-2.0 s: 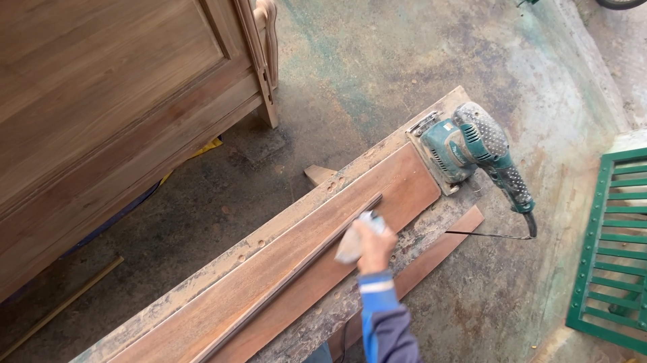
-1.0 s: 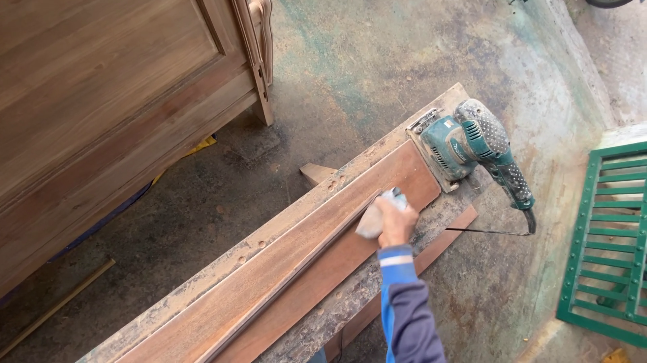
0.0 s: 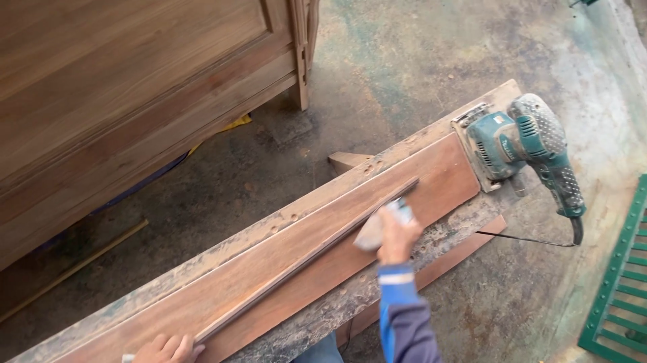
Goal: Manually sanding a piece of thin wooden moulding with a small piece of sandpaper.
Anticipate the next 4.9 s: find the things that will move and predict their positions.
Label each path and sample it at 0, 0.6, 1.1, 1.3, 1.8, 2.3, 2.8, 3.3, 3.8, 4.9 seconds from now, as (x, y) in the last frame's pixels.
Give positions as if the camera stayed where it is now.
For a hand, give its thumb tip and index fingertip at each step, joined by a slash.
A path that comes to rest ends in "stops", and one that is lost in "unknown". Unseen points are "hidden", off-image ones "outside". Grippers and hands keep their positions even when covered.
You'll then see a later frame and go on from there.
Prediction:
long thin wooden moulding strip: hidden (242, 302) (234, 306) (230, 309) (211, 326) (221, 324) (266, 291) (269, 287) (253, 299) (267, 292)
larger folded grey sandpaper sheet: (379, 225) (313, 271) (290, 287) (301, 280) (275, 304) (242, 341) (275, 303) (298, 283) (273, 301) (347, 256)
right hand: (382, 209)/(390, 207) (323, 252)/(331, 251) (298, 268)/(305, 266) (302, 265)/(308, 260) (273, 287)/(278, 284) (240, 319)/(244, 308) (269, 303)/(265, 294) (287, 291)/(282, 280) (284, 294)/(278, 294) (336, 254)/(334, 246)

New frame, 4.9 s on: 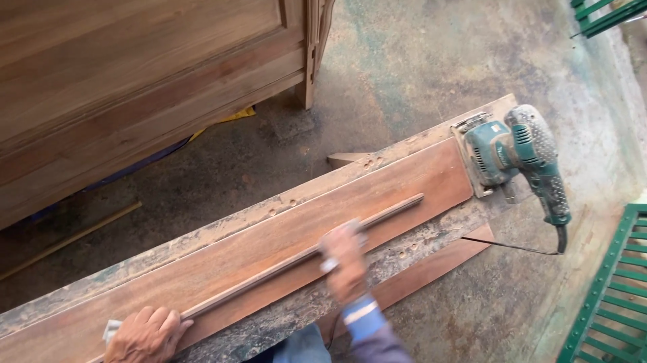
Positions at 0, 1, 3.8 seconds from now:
long thin wooden moulding strip: (258, 279) (135, 340) (244, 288)
larger folded grey sandpaper sheet: (342, 245) (225, 299) (171, 315)
small folded pale blue sandpaper piece: (112, 330) outside hidden
left hand: (190, 325)/(175, 319) outside outside
right hand: (331, 243)/(329, 234) (219, 305)/(219, 284) (206, 318)/(200, 296)

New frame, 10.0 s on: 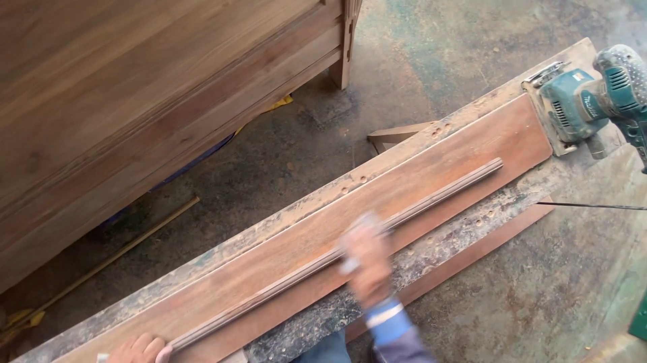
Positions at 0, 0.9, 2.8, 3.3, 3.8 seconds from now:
long thin wooden moulding strip: (298, 275) (284, 276) hidden hidden (304, 267)
larger folded grey sandpaper sheet: (362, 240) (299, 271) (390, 241) (391, 240) (369, 250)
left hand: (168, 346)/(162, 345) (176, 334)/(167, 334) unknown
right hand: (348, 250)/(343, 244) (305, 282)/(298, 266) (397, 221)/(402, 218) (399, 220)/(404, 218) (373, 232)/(378, 230)

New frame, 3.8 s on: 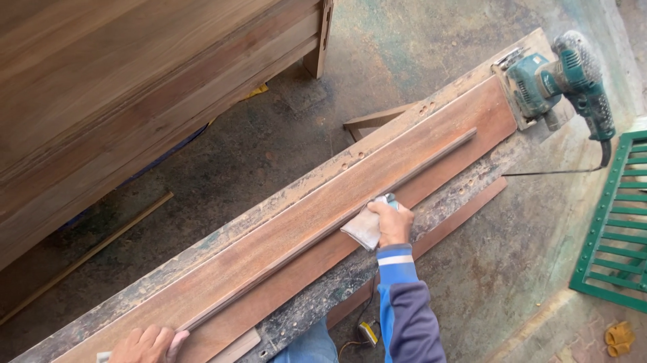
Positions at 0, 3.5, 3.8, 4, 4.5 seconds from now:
long thin wooden moulding strip: (298, 251) hidden (317, 240) (275, 267) (263, 280)
larger folded grey sandpaper sheet: (367, 224) (477, 125) (337, 224) (446, 159) (370, 207)
small folded pale blue sandpaper piece: (104, 357) hidden hidden (112, 355) outside
right hand: (370, 206)/(374, 205) (465, 128)/(464, 125) (356, 215)/(353, 216) (438, 166)/(429, 165) (355, 222)/(352, 213)

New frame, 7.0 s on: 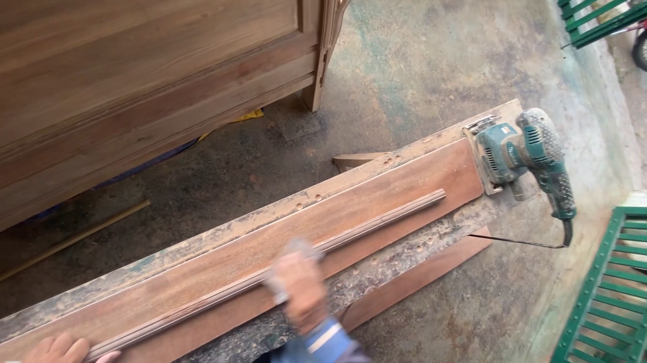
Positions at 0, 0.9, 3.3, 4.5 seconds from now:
long thin wooden moulding strip: (253, 280) (180, 320) outside outside
larger folded grey sandpaper sheet: (291, 266) (407, 240) hidden outside
left hand: (75, 360)/(48, 355) (121, 361)/outside outside outside
right hand: (276, 272)/(278, 266) (401, 242)/(398, 240) unknown

